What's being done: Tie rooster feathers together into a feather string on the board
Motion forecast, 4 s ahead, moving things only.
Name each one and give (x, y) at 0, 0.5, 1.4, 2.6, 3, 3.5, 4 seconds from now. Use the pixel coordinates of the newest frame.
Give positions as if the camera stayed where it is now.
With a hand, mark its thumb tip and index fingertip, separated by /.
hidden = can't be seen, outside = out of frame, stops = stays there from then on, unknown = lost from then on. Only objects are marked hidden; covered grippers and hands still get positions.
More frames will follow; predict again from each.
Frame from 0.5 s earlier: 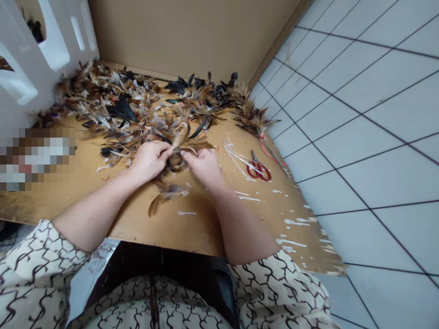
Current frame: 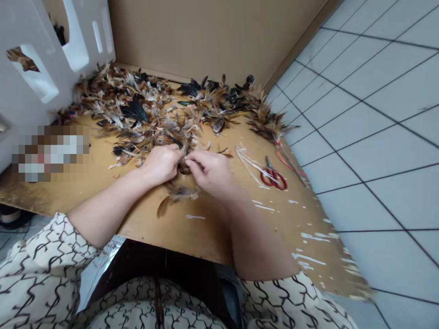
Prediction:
brown feather bunch with a dark green plume: (192, 146) (216, 150) (219, 155) (208, 141) (193, 144) (188, 141) (189, 145)
short white tying string: (185, 159) (195, 162) (195, 164) (190, 155) (184, 157) stops
left hand: (177, 160)/(179, 165) (195, 160)/(193, 166) (194, 163)/(190, 168) (190, 154)/(187, 161) (180, 154)/(180, 160) stops

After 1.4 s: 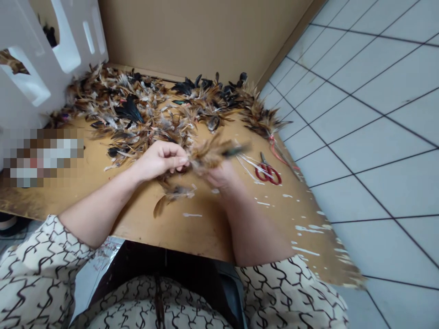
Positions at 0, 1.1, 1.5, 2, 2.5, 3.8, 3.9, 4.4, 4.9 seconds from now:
brown feather bunch with a dark green plume: (213, 153) (202, 139) (187, 143) (182, 140) (183, 143) (177, 144) stops
short white tying string: (190, 163) (184, 154) (179, 155) (178, 151) (180, 153) (180, 161) (180, 161) (178, 164) (176, 168)
left hand: (189, 162)/(185, 166) (184, 153)/(182, 159) (175, 152)/(175, 159) (174, 153)/(174, 158) (174, 156)/(175, 160) (174, 159)/(179, 164) (174, 158)/(179, 163) (177, 161)/(175, 164) (179, 165)/(175, 166)
right hand: (184, 157)/(191, 159) (178, 151)/(188, 159) (177, 155)/(180, 163) (176, 150)/(179, 159) (177, 148)/(180, 158) (179, 152)/(186, 159) (179, 156)/(185, 158) (177, 166)/(180, 162) (173, 172)/(178, 171)

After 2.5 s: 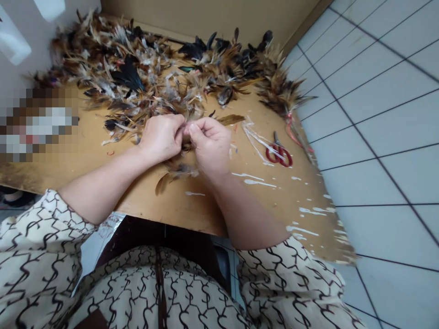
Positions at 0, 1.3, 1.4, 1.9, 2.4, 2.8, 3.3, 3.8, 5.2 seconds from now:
brown feather bunch with a dark green plume: (192, 115) (185, 117) (185, 116) (182, 115) (181, 116) (180, 112) (182, 114) stops
short white tying string: (188, 128) (188, 137) (188, 137) (185, 140) (183, 145) (183, 141) (185, 145) (186, 147) (186, 138)
left hand: (181, 131)/(181, 136) (180, 134)/(185, 140) (180, 134)/(185, 140) (184, 136)/(181, 140) (186, 142)/(181, 143) (185, 137)/(188, 139) (185, 143)/(184, 145) (185, 144)/(184, 146) (187, 139)/(188, 130)
right hand: (185, 120)/(187, 133) (186, 126)/(195, 134) (187, 130)/(194, 133) (184, 143)/(187, 137) (179, 149)/(184, 147) (184, 144)/(187, 141) (185, 143)/(190, 141) (186, 146)/(191, 142) (184, 137)/(192, 137)

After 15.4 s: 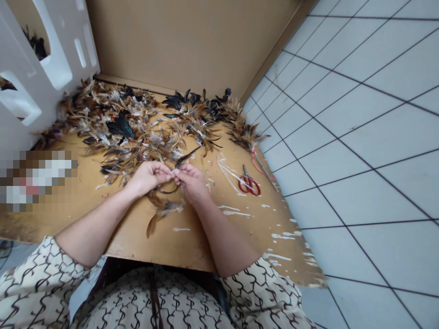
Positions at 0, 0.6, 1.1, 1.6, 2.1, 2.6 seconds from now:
single long black feather: (187, 156) (181, 156) (179, 155) (168, 151) (175, 161) (186, 167)
left hand: (178, 179)/(171, 175) (168, 168)/(164, 167) (177, 174)/(170, 168) (174, 169)/(162, 169) (175, 182)/(166, 178) (177, 183)/(172, 181)
right hand: (171, 169)/(179, 171) (170, 169)/(176, 172) (169, 171)/(173, 174) (166, 171)/(170, 177) (167, 174)/(173, 173) (169, 170)/(174, 173)

